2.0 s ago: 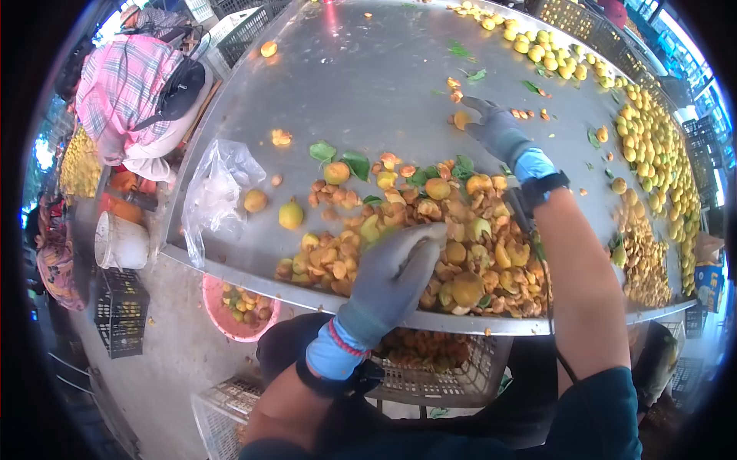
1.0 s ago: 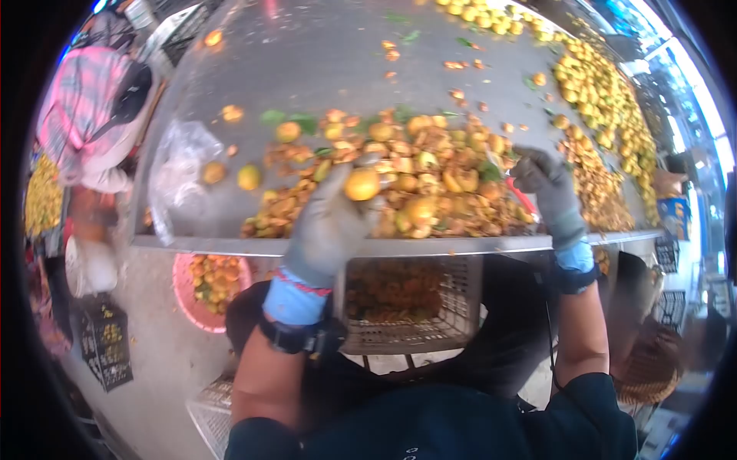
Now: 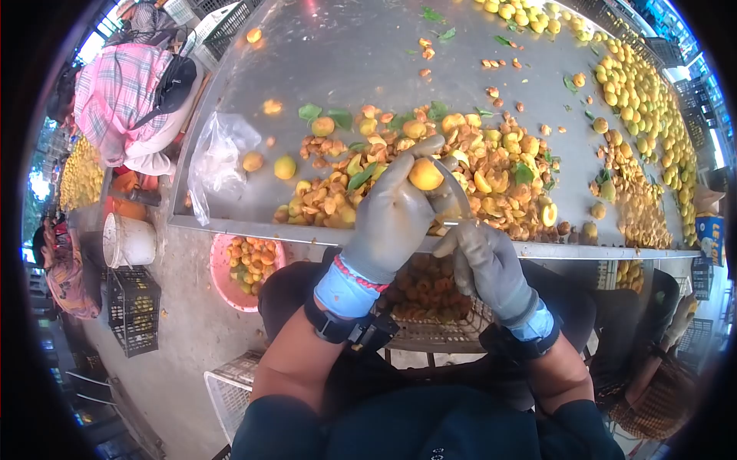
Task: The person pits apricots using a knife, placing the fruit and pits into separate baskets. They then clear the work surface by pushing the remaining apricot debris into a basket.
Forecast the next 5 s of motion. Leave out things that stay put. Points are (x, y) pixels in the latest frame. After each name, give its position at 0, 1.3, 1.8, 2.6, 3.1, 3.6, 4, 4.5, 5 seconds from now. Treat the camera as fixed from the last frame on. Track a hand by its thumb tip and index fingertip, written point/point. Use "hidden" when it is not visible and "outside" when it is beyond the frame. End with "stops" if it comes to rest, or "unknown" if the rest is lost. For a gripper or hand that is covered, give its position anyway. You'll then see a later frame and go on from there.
red-handled curved knife: (459, 205) (455, 213) (495, 213) (558, 202) stops
yellow-orange apricot: (426, 174) (450, 179) (512, 183) (505, 195) (517, 228) (523, 217) (518, 218) (514, 213) (511, 204)
left hand: (408, 152)/(444, 147) (429, 164)/(469, 168) (512, 171)/(516, 165) (500, 175)/(516, 195) (527, 209)/(517, 222) (509, 200)/(511, 211) (511, 200)/(510, 214) (511, 197)/(519, 196) (514, 208)/(517, 187)
right hand: (465, 228)/(446, 255) (443, 223)/(451, 236) (499, 229)/(499, 238) (555, 205)/(567, 182) (507, 245)/(520, 194) (522, 233)/(522, 193) (520, 241)/(526, 200) (535, 236)/(534, 219) (514, 226)/(525, 204)

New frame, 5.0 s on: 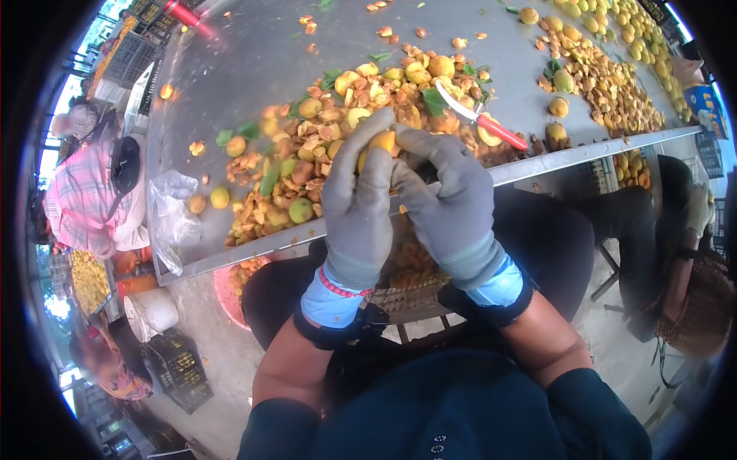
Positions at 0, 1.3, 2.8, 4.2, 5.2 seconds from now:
red-handled curved knife: (480, 120) (480, 120) (480, 120) (480, 120) (485, 92)
yellow-orange apricot: (382, 147) (342, 135) hidden hidden hidden
ripe orange apricot: hidden hidden hidden (415, 191) (352, 166)
left hand: (380, 152)/(388, 123) (310, 122)/(355, 104) (459, 267)/(462, 243) (392, 200)/(393, 166) (316, 152)/(357, 130)
right hand: (399, 171)/(405, 138) (511, 109)/(502, 96) (446, 57)/(450, 44) (427, 174)/(388, 155) (487, 101)/(490, 95)

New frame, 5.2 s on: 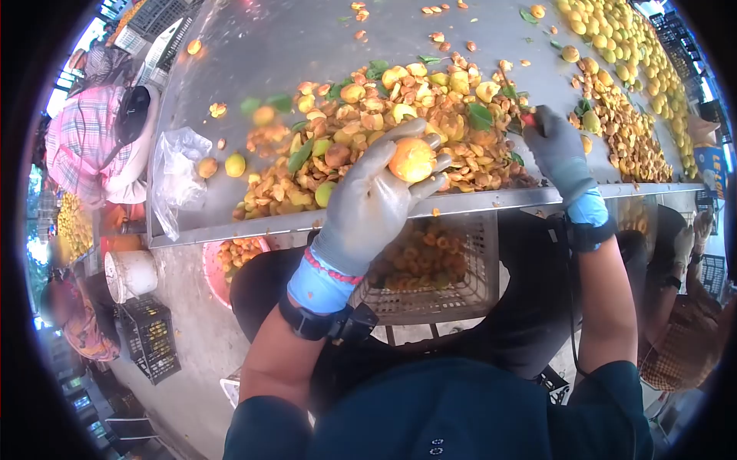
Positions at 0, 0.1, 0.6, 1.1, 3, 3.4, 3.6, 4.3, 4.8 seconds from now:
red-handled curved knife: (527, 117) (530, 104) (506, 120) (518, 138) stops
ripe orange apricot: (411, 160) (413, 160) (263, 140) (264, 180) hidden hidden hidden hidden hidden
small orange apricot: (207, 168) (207, 168) (207, 168) (207, 168) (207, 168) hidden hidden hidden (278, 110)
yellow-green apricot: (235, 166) (235, 166) (235, 166) (235, 166) (235, 166) (235, 166) (235, 166) (221, 156) (277, 76)
left hand: (381, 136)/(421, 125) (385, 139)/(426, 126) (235, 119)/(261, 109) (269, 176)/(271, 141) (183, 294)/(179, 285) (207, 168)/(206, 158) (216, 169)/(214, 160) (231, 158)/(225, 144) (291, 79)/(296, 64)
right hand: (528, 126)/(531, 121) (533, 120)/(531, 112) (500, 131)/(501, 111) (368, 142)/(351, 122) (202, 236)/(197, 215) (261, 121)/(253, 108) (267, 119)/(266, 108) (320, 179)/(320, 170) (346, 146)/(335, 129)

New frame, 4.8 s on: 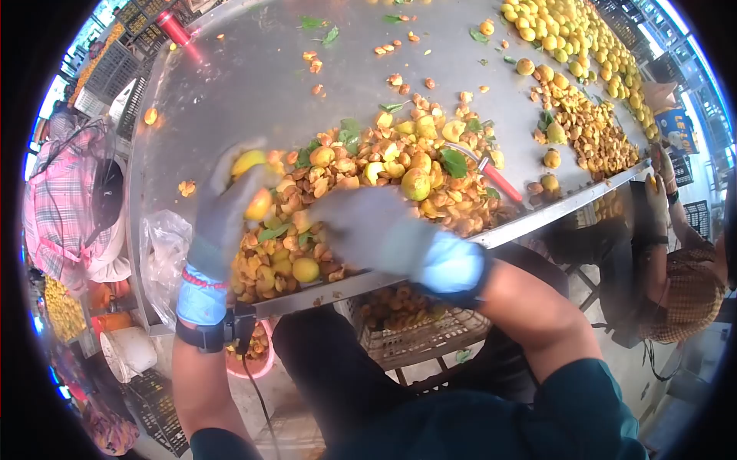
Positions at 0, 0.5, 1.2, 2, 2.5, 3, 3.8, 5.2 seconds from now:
small orange apricot: (258, 204) (403, 203) hidden hidden hidden hidden hidden hidden
yellow-green apricot: (248, 164) (387, 153) hidden hidden hidden hidden hidden hidden
large yellow-green apricot: (416, 184) (453, 212) (582, 414) hidden hidden hidden hidden hidden
greenish-yellow apricot: (305, 269) (305, 269) (305, 269) (305, 269) (280, 267) (254, 264) hidden (589, 422)
handful of orange apricots: hidden hidden hidden hidden hidden hidden (410, 232) (560, 425)
left hand: (265, 170)/(264, 148) (401, 177)/(403, 149) (625, 427)/(625, 409) (241, 299)/(247, 280) (295, 277)/(289, 251) (264, 273)/(256, 255) (341, 214)/(334, 199) (590, 438)/(618, 400)
right hand: (333, 227)/(318, 210) (432, 206)/(456, 156) (592, 426)/(584, 418) (438, 286)/(425, 267) (352, 217)/(347, 202) (325, 169)/(335, 163) (417, 236)/(388, 185) (578, 411)/(574, 395)

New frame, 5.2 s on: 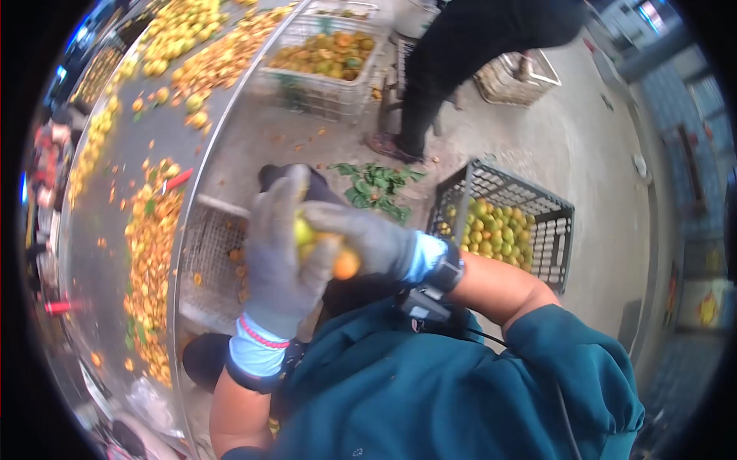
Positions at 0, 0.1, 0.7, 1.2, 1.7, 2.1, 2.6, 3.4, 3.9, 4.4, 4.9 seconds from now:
red-handled curved knife: (173, 183) (173, 183) (173, 183) (173, 183) (171, 185) (190, 171) (190, 129) (191, 120) (192, 121) (188, 125) (190, 141)
greenish-yellow apricot: (302, 231) (446, 214) hidden hidden hidden hidden hidden hidden hidden hidden hidden
handful of orange apricots: (339, 259) (443, 247) hidden hidden hidden hidden hidden hidden hidden hidden hidden
clear plastic bag: (150, 402) (150, 402) (150, 402) (150, 402) (150, 402) (150, 402) (150, 402) (134, 414) stops
pile of apricot scraps and pits: (150, 264) (150, 264) (150, 264) (150, 264) (150, 264) (156, 279) (162, 282) (180, 270) (180, 270) (180, 277) (186, 269)
left hand: (334, 241)/(300, 172) (448, 237)/(429, 161) (212, 224)/(227, 207) (154, 350)/(145, 328) (165, 394)/(159, 390) (157, 366)/(152, 363) (134, 369)/(127, 372) (124, 433)/(125, 433) (181, 432)/(182, 436) (160, 390)/(158, 392) (117, 329)/(113, 321)
right hand: (321, 228)/(297, 223) (446, 203)/(405, 212) (497, 224)/(497, 217) (429, 156)/(415, 156) (161, 196)/(159, 186) (177, 183)/(170, 180) (173, 165)/(177, 165) (173, 156)/(177, 155) (171, 158)/(175, 155) (164, 161)/(169, 161) (169, 171)/(169, 169)

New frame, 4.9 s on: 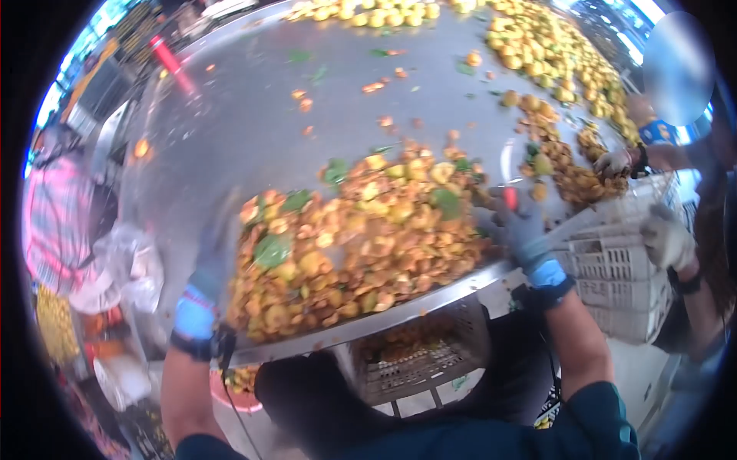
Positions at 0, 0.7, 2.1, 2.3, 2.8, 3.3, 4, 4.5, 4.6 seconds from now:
red-handled curved knife: (509, 186) (515, 194) (542, 150) (527, 161) (538, 157) (527, 138) (493, 222) (479, 220) (482, 222)
left hand: (233, 221)/(233, 199) (231, 257)/(225, 242) (224, 308)/(223, 296) (224, 306)/(225, 297) (225, 307)/(227, 298) (223, 307)/(224, 297) (224, 307)/(224, 296) stops
right hand: (497, 205)/(496, 200) (520, 216)/(516, 199) (542, 168)/(547, 161) (535, 175)/(540, 161) (536, 179)/(536, 158) (530, 157)/(523, 141) (504, 238)/(506, 219) (491, 244)/(497, 226) (494, 243)/(499, 224)

